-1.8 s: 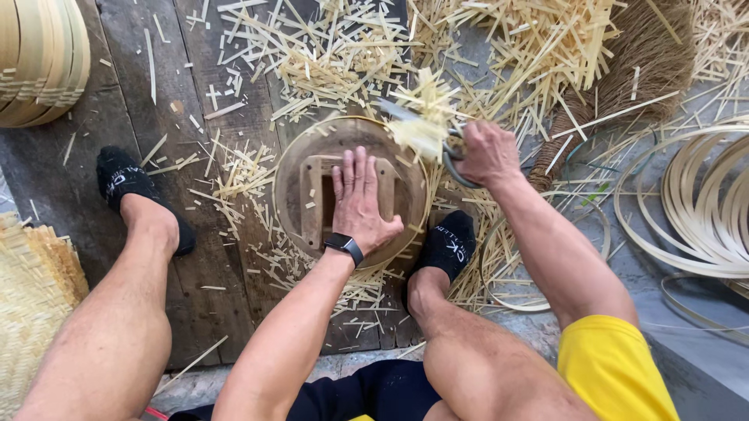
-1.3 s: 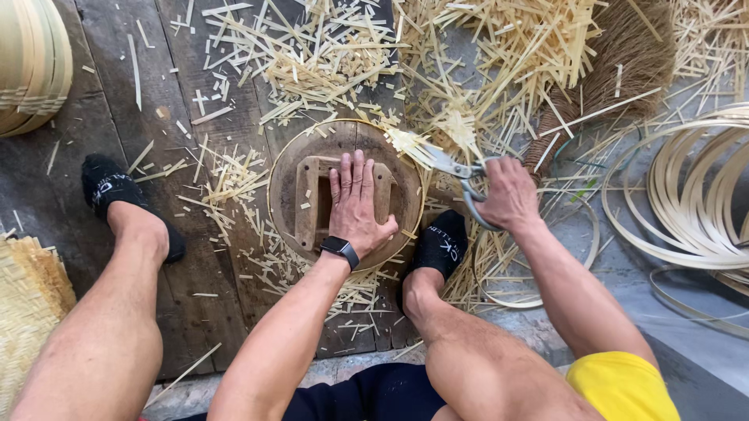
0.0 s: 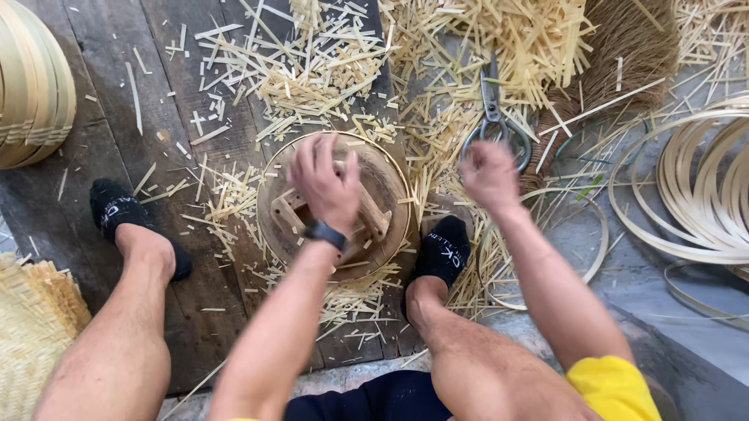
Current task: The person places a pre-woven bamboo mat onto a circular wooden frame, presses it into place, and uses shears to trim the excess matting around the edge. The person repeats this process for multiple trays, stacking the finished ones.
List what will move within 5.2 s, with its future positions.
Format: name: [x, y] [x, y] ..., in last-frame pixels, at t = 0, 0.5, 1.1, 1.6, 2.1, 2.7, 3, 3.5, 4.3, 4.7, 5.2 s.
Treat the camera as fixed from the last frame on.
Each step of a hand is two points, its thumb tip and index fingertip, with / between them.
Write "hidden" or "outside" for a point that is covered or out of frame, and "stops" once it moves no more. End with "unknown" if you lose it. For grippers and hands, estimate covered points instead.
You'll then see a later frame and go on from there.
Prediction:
round woven bamboo tray: [335, 207] [336, 205] [344, 209] [344, 208] [344, 186] [347, 193] [339, 196] [306, 196] [244, 176] [321, 164] [348, 132]
round wooden mold with square base: [335, 207] [338, 206] [344, 209] [344, 208] [344, 186] [347, 193] [339, 196] [316, 200] [354, 198] [328, 200] [289, 203]
left hand: [358, 155]/[334, 131] [380, 150]/[373, 136] [288, 165]/[284, 161] [275, 220]/[274, 224] [325, 250]/[316, 252] [319, 260]/[322, 261] [223, 267]/[246, 251] [243, 247]/[251, 212] [131, 235]/[158, 205] [302, 249]/[293, 234] [334, 233]/[353, 211]
right hand: [458, 174]/[469, 160] [405, 198]/[411, 201] [416, 214]/[420, 209] [412, 219]/[416, 213] [417, 207]/[421, 204] [419, 200]/[424, 195] [333, 226]/[341, 200] [301, 227]/[309, 205] [424, 206]/[388, 204] [416, 236]/[419, 228] [422, 229]/[429, 232]

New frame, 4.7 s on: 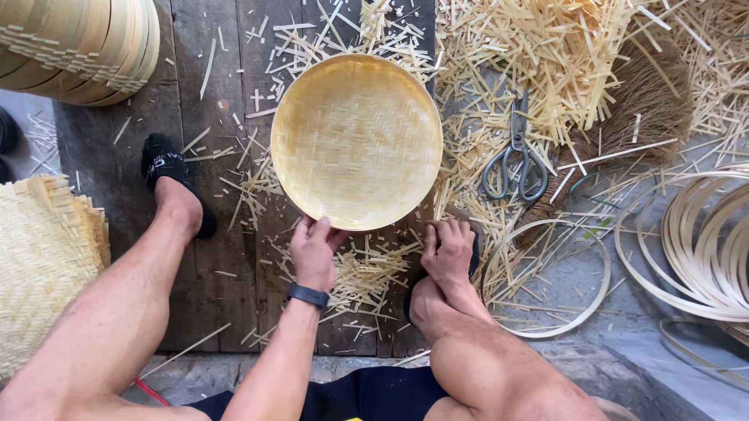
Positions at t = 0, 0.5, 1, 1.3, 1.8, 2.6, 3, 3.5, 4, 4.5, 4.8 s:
round woven bamboo tray: [356, 141] [385, 120] [390, 118] [363, 61] outside outside hidden hidden hidden hidden hidden
round wooden mold with square base: [358, 168] [325, 159] stops
square woven bamboo mat: [41, 269] [41, 269] [41, 269] [41, 269] [41, 269] [41, 269] [41, 269] [41, 269] outside outside outside
left hand: [322, 214]/[315, 202] [352, 209]/[374, 191] [382, 215]/[396, 192] [323, 166]/[328, 144] outside outside [78, 242]/outside [86, 278]/[4, 288] [56, 292]/[30, 296] outside outside
right hand: [426, 228]/[429, 222] [431, 225]/[437, 229] [435, 218]/[439, 223] [438, 215]/[440, 222] [430, 206]/[436, 209] [432, 202]/[438, 207] [433, 201]/[439, 204] [432, 198]/[439, 200] [432, 198]/[437, 198] [430, 201]/[435, 202] [426, 200]/[431, 200]

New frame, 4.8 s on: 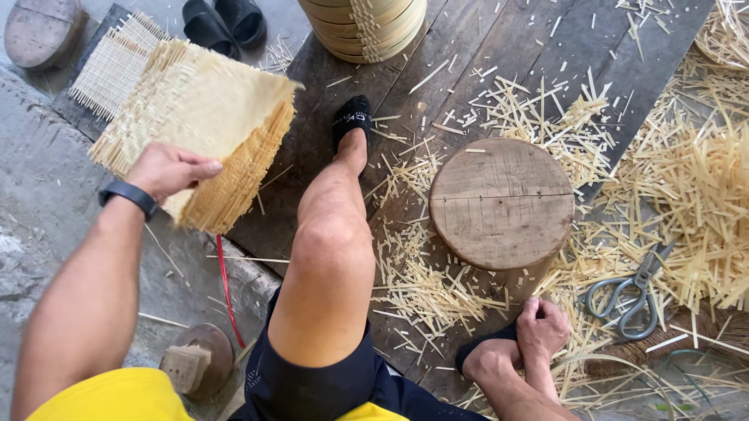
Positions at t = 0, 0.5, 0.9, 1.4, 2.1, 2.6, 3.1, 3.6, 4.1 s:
square woven bamboo mat: [197, 123] [215, 21] [513, 225] [505, 233] [549, 253] [513, 231] [517, 236] stops
thin bamboo hoop: [651, 400] [651, 400] [651, 400] [651, 400] [651, 400] [651, 400] outside [655, 275] [608, 266]
left hand: [213, 167]/[208, 164] [180, 94]/[166, 104] [453, 266]/[462, 261] [444, 208]/[436, 204] [507, 284]/[503, 284] [445, 209]/[440, 202] [454, 191]/[448, 160] [548, 148]/[547, 180] [483, 167]/[488, 185]
right hand: [533, 299]/[535, 303] [529, 299]/[531, 303] [598, 294]/[567, 281] [564, 285]/[570, 282] [488, 267]/[510, 237] [494, 270]/[518, 240] [600, 388]/[610, 399] [636, 393]/[634, 383] [699, 299]/[706, 269]

